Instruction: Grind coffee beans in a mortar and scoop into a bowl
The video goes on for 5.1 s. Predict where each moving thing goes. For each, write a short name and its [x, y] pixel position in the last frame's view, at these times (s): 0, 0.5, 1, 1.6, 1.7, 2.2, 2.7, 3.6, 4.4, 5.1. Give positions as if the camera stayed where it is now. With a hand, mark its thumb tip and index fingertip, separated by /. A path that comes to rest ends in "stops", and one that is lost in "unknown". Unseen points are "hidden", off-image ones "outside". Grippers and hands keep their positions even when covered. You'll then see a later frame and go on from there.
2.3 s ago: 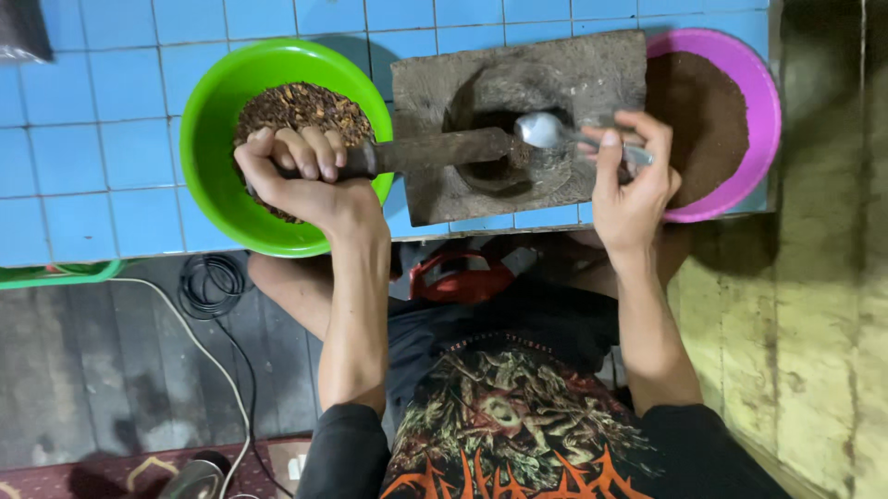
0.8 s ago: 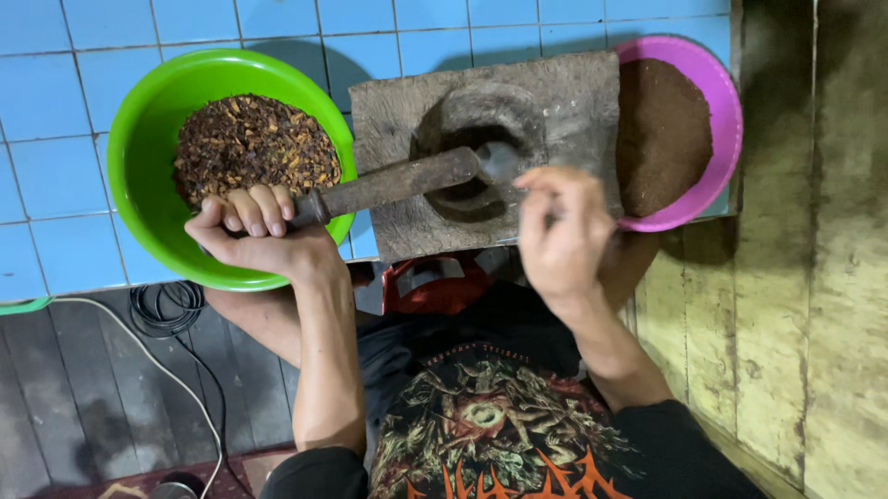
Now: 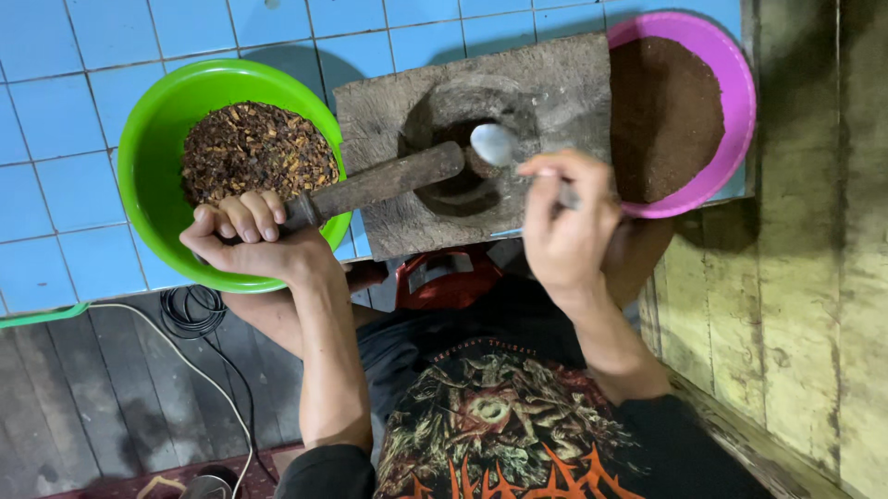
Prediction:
metal spoon: [524, 166] [513, 184] [528, 182] [493, 175] [480, 185] [485, 183] [503, 139] [479, 157] [517, 183] [498, 162]
left hand: [206, 214]/[228, 240] [207, 211]/[231, 237] [208, 221]/[236, 246] [208, 237]/[238, 256] [204, 239]/[237, 256] [202, 238]/[235, 258] [203, 237]/[236, 255] [188, 256]/[239, 259] [186, 247]/[236, 247] [185, 245]/[234, 248]
right hand: [547, 162]/[539, 164] [522, 176]/[512, 178] [543, 176]/[537, 182] [509, 167]/[498, 157] [489, 179]/[479, 170] [499, 177]/[491, 171] [497, 138]/[485, 130] [481, 167]/[470, 168] [523, 179]/[517, 172] [502, 176]/[492, 171]

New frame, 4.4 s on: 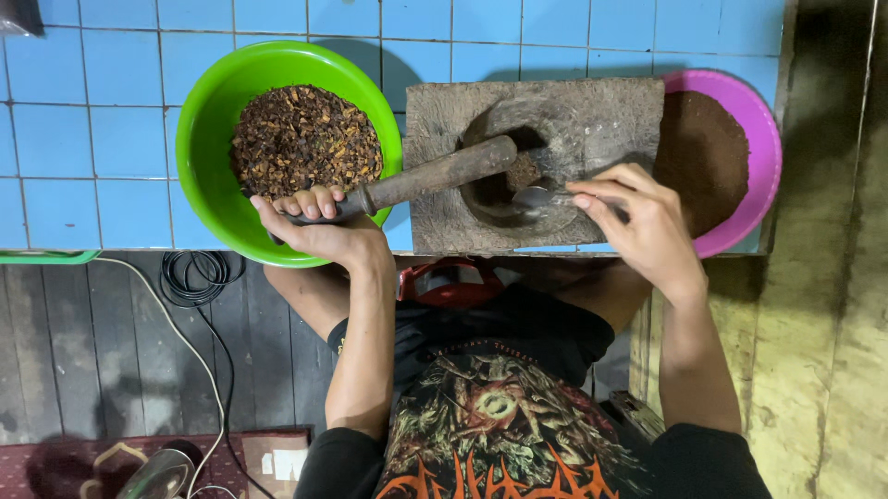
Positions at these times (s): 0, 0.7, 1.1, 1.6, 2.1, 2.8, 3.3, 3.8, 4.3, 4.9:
metal spoon: [569, 201] [550, 179] [571, 169] [553, 188] [570, 170] [566, 151] [546, 204] [557, 174] [555, 200] [550, 184]
left hand: [250, 207]/[295, 215] [250, 205]/[293, 216] [255, 201]/[294, 216] [263, 200]/[295, 216] [258, 200]/[290, 210] [266, 192]/[292, 210] stops
right hand: [577, 198]/[570, 190] [552, 192]/[542, 187] [580, 178]/[573, 175] [553, 198]/[546, 196] [578, 183]/[569, 177] [580, 159]/[567, 160] [550, 219]/[542, 216] [557, 184]/[547, 183] [557, 210]/[553, 210] [556, 182]/[556, 185]

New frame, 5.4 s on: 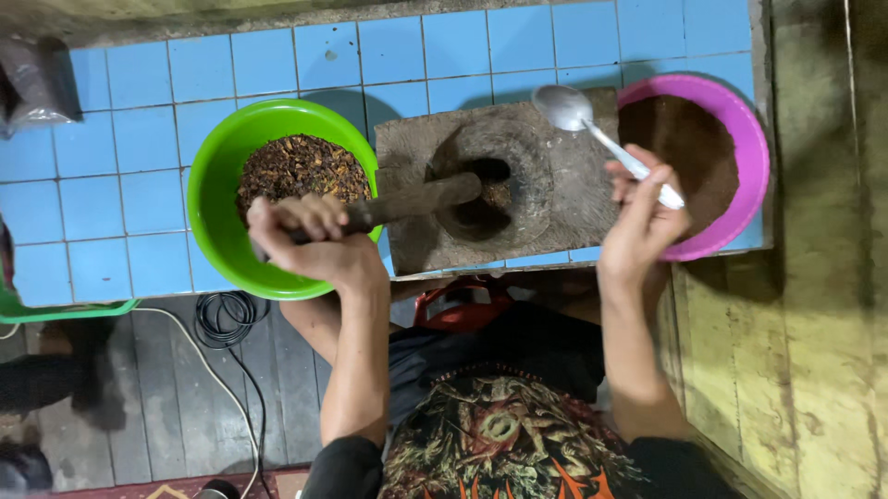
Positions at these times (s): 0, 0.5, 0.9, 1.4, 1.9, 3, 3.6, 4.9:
dark cylindrical pestle: [375, 212] [454, 185] [446, 188] [448, 195] [452, 197] [438, 203] [448, 199] [457, 203]
metal spoon: [606, 143] [594, 153] [599, 152] [570, 163] [563, 162] [559, 174] [562, 174] [551, 170]
left hand: [249, 208]/[291, 237] [443, 144]/[454, 185] [419, 140]/[438, 183] [438, 159]/[456, 194] [438, 159]/[463, 193] [431, 161]/[450, 203] [444, 160]/[459, 197] [460, 171]/[467, 209]
right hand: [662, 167]/[627, 154] [649, 192]/[608, 164] [661, 193]/[614, 165] [617, 193]/[584, 172] [602, 187]/[576, 174] [598, 189]/[568, 182] [601, 191]/[572, 187] [589, 188]/[565, 186]

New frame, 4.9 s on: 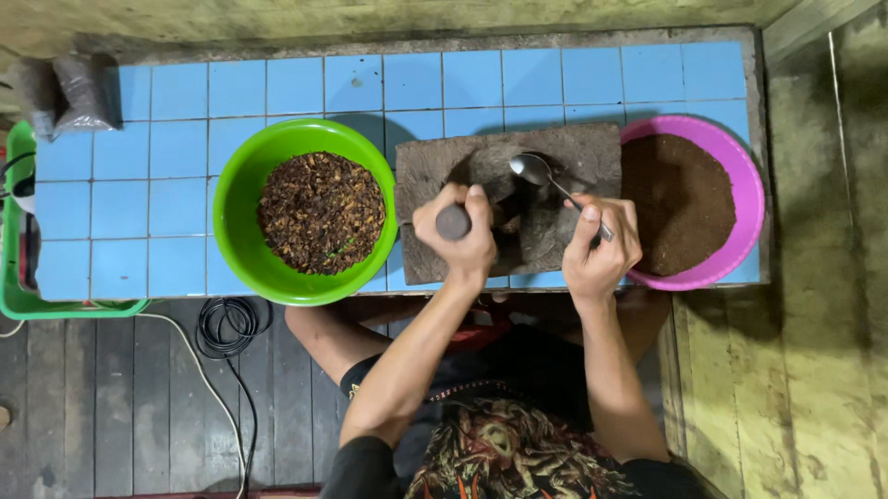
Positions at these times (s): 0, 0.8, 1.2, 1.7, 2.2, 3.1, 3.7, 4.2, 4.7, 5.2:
dark cylindrical pestle: [472, 213] [481, 221] [489, 230] [479, 224] [474, 212] [483, 216] [470, 206] [464, 206] [481, 201] [494, 213]
left hand: [476, 185]/[480, 220] [480, 196]/[484, 229] [486, 204]/[488, 240] [486, 200]/[486, 236] [475, 180]/[478, 210] [485, 174]/[491, 221] [479, 166]/[484, 210] [460, 168]/[471, 211] [491, 168]/[482, 202] [503, 187]/[494, 220]

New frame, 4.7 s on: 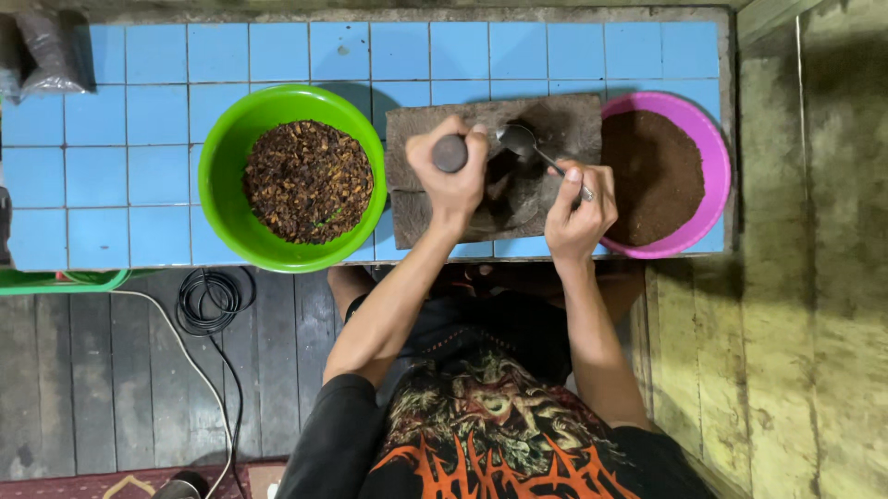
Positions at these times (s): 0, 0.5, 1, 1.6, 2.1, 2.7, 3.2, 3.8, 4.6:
dark cylindrical pestle: [469, 158] [480, 171] [482, 161] [467, 167] [454, 166] [470, 162] [476, 159] [485, 167] [475, 157]
left hand: [478, 126]/[469, 159] [489, 145]/[480, 178] [486, 133]/[483, 158] [476, 145]/[474, 180] [463, 128]/[469, 170] [472, 125]/[473, 161] [484, 132]/[483, 163] [483, 138]/[483, 173] [493, 142]/[477, 170]

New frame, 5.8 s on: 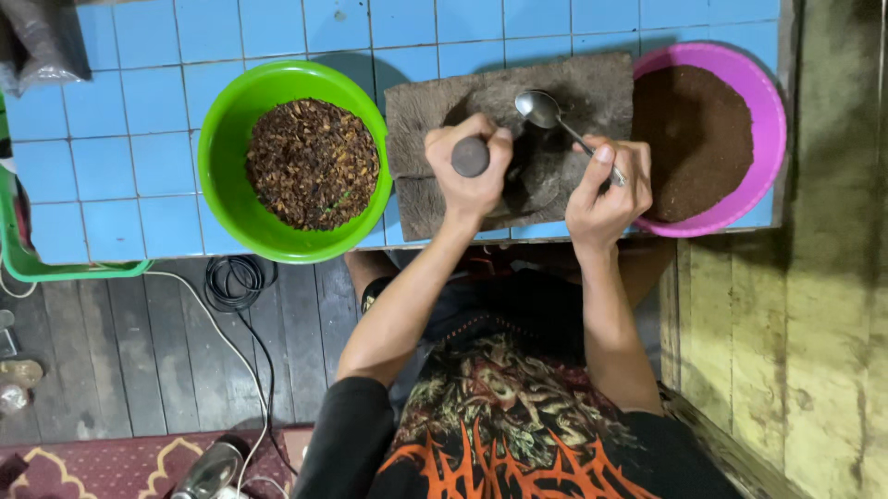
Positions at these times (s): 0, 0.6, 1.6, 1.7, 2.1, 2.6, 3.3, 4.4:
dark cylindrical pestle: [487, 151] [491, 156] [482, 132] [477, 134] [502, 136] [494, 125] [488, 133] [502, 135]
left hand: [507, 129]/[492, 162] [490, 123]/[493, 162] [498, 87]/[483, 129] [489, 83]/[471, 133] [515, 100]/[497, 140] [511, 89]/[511, 122] [504, 95]/[484, 138] [517, 100]/[509, 136]

